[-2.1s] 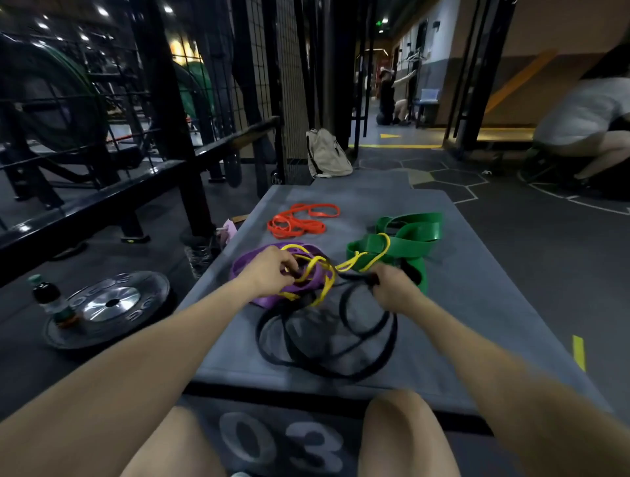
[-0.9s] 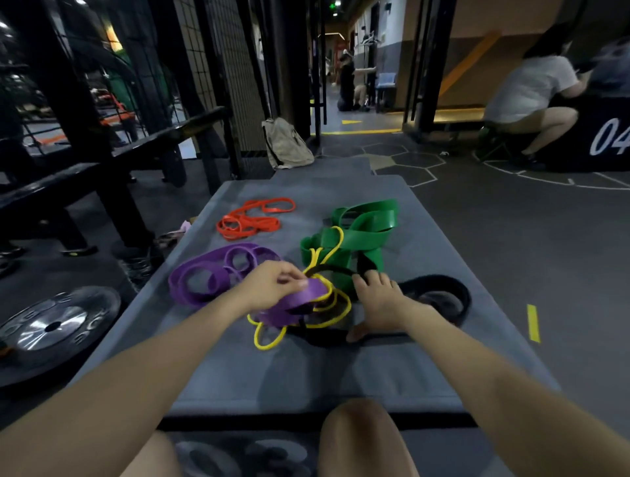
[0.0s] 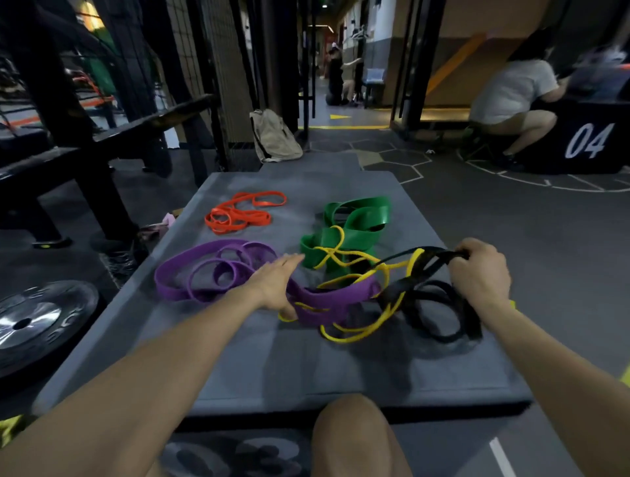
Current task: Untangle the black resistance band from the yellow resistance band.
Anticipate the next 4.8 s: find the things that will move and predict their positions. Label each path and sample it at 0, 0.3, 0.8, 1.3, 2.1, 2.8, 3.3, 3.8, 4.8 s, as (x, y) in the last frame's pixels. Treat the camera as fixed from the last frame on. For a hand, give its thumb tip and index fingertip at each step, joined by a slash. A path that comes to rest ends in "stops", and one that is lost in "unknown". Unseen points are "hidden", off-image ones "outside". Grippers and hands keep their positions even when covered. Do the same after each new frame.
black resistance band: (433, 290) (458, 292) (401, 289) (430, 312) (413, 286) (460, 315) (464, 317) (449, 313) (406, 319)
thin yellow resistance band: (359, 280) (384, 283) (318, 294) (307, 297) (277, 251) (291, 290) (292, 294) (308, 287) (318, 297)
purple resistance band: (251, 278) (265, 282) (199, 281) (210, 285) (184, 286) (181, 285) (175, 286) (189, 303) (189, 303)
left hand: (294, 320)/(299, 255) (279, 317)/(280, 291) (160, 257)/(159, 257) (229, 324)/(255, 288) (175, 231)/(177, 228) (230, 311)/(226, 280) (224, 308)/(222, 279) (302, 311)/(288, 280) (299, 305)/(298, 287)
right hand: (463, 265)/(452, 258) (496, 268)/(485, 258) (426, 287)/(422, 288) (349, 340)/(365, 295) (435, 271)/(428, 261) (402, 301)/(395, 295) (409, 306)/(406, 300) (357, 319)/(393, 294) (395, 285)/(411, 302)

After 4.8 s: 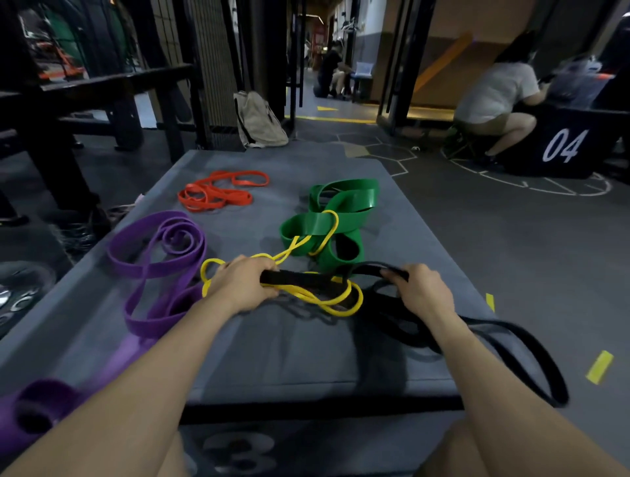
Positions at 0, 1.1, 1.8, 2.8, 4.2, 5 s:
black resistance band: (394, 305) (395, 298) (391, 306) (404, 304) (375, 312) (397, 318)
thin yellow resistance band: (300, 280) (275, 278) (258, 279) (270, 273) (275, 273) (292, 262)
left hand: (280, 287)/(279, 269) (243, 267)/(238, 270) (231, 253)/(228, 263) (239, 272)/(227, 271) (306, 303)/(314, 284) (283, 242)/(282, 264)
right hand: (384, 268)/(400, 287) (298, 242)/(297, 253) (270, 263)/(260, 255) (303, 259)/(293, 254) (340, 270)/(337, 255) (348, 330)/(352, 298)

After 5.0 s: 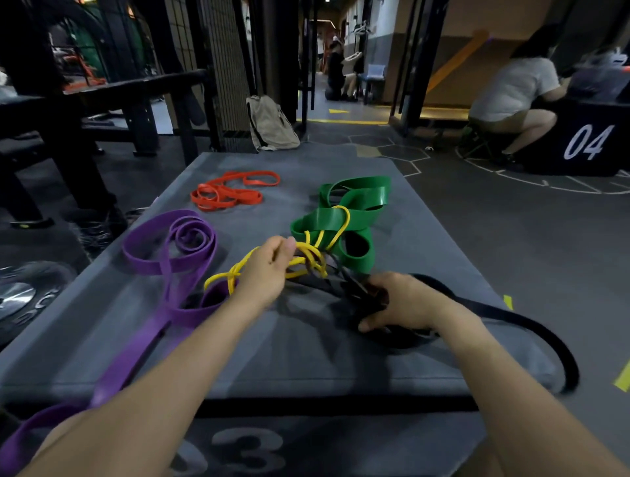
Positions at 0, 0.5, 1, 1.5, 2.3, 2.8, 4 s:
black resistance band: (408, 315) (387, 309) (396, 286) (283, 279) (226, 294) (250, 336) (372, 355)
thin yellow resistance band: (300, 258) (287, 260) (276, 260) (222, 356) (222, 356) (259, 353) (329, 309)
left hand: (291, 237)/(290, 259) (262, 222)/(270, 244) (267, 214)/(270, 237) (221, 258)/(218, 240) (8, 180)/(39, 234) outside (314, 288)/(275, 296)
right hand: (357, 327)/(362, 294) (387, 355)/(382, 327) (357, 263)/(370, 274) (256, 195)/(243, 219) (226, 341)/(222, 311) (393, 196)/(366, 142) (482, 146)/(492, 94)

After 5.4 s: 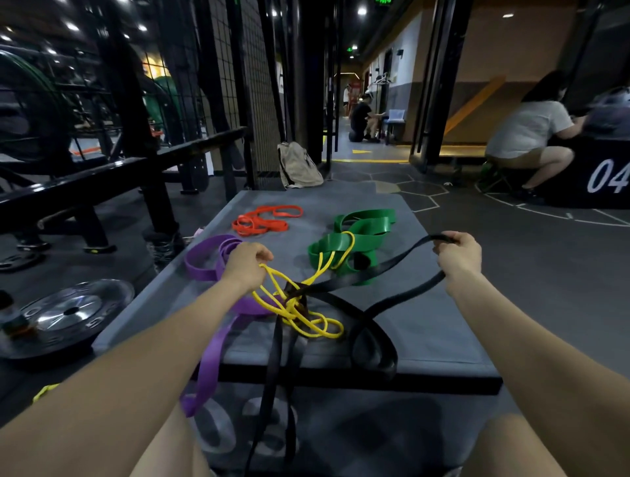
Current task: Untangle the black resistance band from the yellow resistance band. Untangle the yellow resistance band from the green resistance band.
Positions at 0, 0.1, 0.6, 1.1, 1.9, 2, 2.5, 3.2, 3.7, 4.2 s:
black resistance band: (349, 320) (347, 319) (338, 306) stops
thin yellow resistance band: (300, 300) (301, 300) (296, 305) (295, 315) (293, 295) (294, 297) (290, 305) (296, 295) (292, 296) (294, 302)
wide green resistance band: (354, 241) (354, 241) (354, 241) (357, 244) (339, 230) (339, 230) (348, 235) (341, 229) (329, 221) (334, 222)
left hand: (255, 270)/(268, 261) (259, 275)/(271, 263) (301, 251)/(296, 254) (324, 252)/(316, 237) (266, 216)/(265, 218) (266, 230)/(267, 231) (312, 241)/(302, 253) (318, 217)/(313, 215) (296, 205)/(300, 207) (308, 219)/(314, 207)
right hand: (440, 244)/(440, 234) (434, 253)/(428, 245) (394, 262)/(391, 260) (349, 234)/(356, 228) (347, 225)/(348, 227) (351, 232)/(351, 235) (349, 248)/(352, 251) (344, 227)/(346, 229) (329, 231)/(333, 237) (301, 255)/(305, 252)

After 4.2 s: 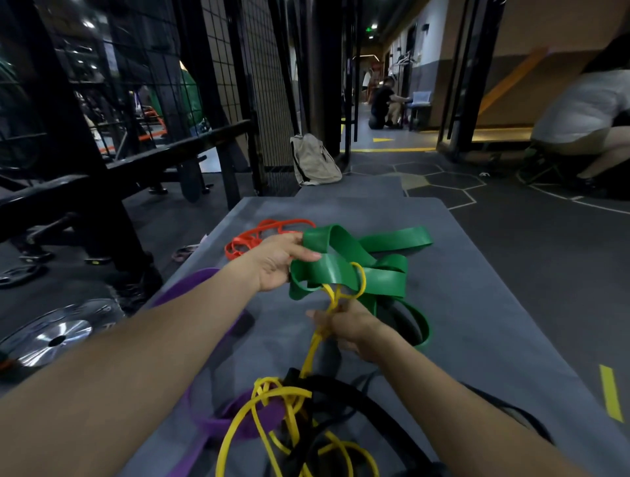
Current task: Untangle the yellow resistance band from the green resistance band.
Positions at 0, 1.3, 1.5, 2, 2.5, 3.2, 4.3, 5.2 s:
thin yellow resistance band: (300, 379) (307, 359) (306, 332) (314, 313) (324, 332) (335, 330) (318, 273) (323, 325)
wide green resistance band: (359, 270) (365, 279) (365, 265) (372, 255) (374, 274) (383, 272) (380, 259) (373, 296)
left hand: (319, 263)/(328, 244) (319, 243)/(320, 199) (316, 226)/(313, 173) (338, 206)/(312, 172) (324, 225)/(327, 214) (368, 232)/(377, 218) (318, 159)/(317, 147) (303, 203)/(294, 200)
right hand: (309, 315)/(315, 313) (346, 259)/(344, 253) (351, 211)/(347, 206) (350, 188)/(346, 184) (355, 223)/(356, 218) (367, 224)/(361, 215) (359, 188)/(378, 163) (343, 235)/(344, 220)

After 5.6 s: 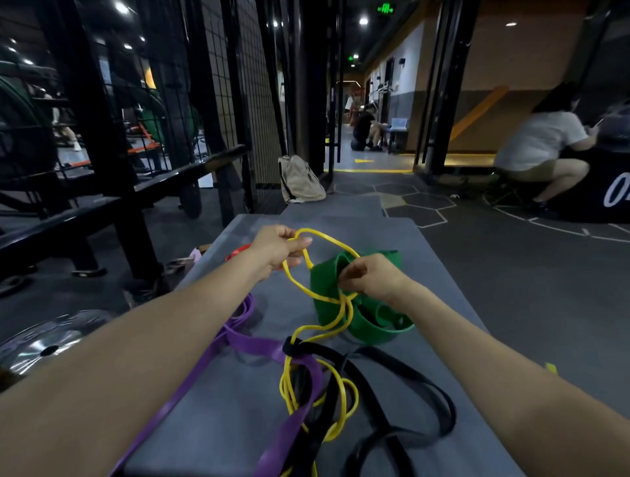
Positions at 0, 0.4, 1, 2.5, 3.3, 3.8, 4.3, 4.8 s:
black resistance band: (369, 403) (369, 403) (369, 403) (374, 426) (413, 270) (379, 345) (389, 349) (392, 342)
thin yellow resistance band: (320, 329) (319, 336) (313, 342) (294, 332) (303, 235) (310, 267) (319, 279) (326, 274)
purple resistance band: (246, 349) (246, 349) (246, 349) (230, 365) (276, 340) (284, 335) (291, 338) (293, 337)
wide green resistance band: (356, 300) (353, 301) (343, 297) (330, 285) (314, 246) (310, 242) (335, 248) (341, 243)
left hand: (311, 239)/(302, 240) (309, 257)/(306, 254) (317, 266)/(322, 271) (267, 263)/(274, 256) (268, 200)/(272, 193) (300, 217)/(306, 219) (340, 232)/(338, 234) (336, 229)/(334, 212)
right hand: (340, 286)/(338, 282) (333, 286)/(332, 288) (335, 285)/(315, 256) (347, 366)/(357, 361) (416, 149)/(422, 153) (335, 241)/(343, 239) (347, 254)/(337, 238) (344, 253)/(346, 254)

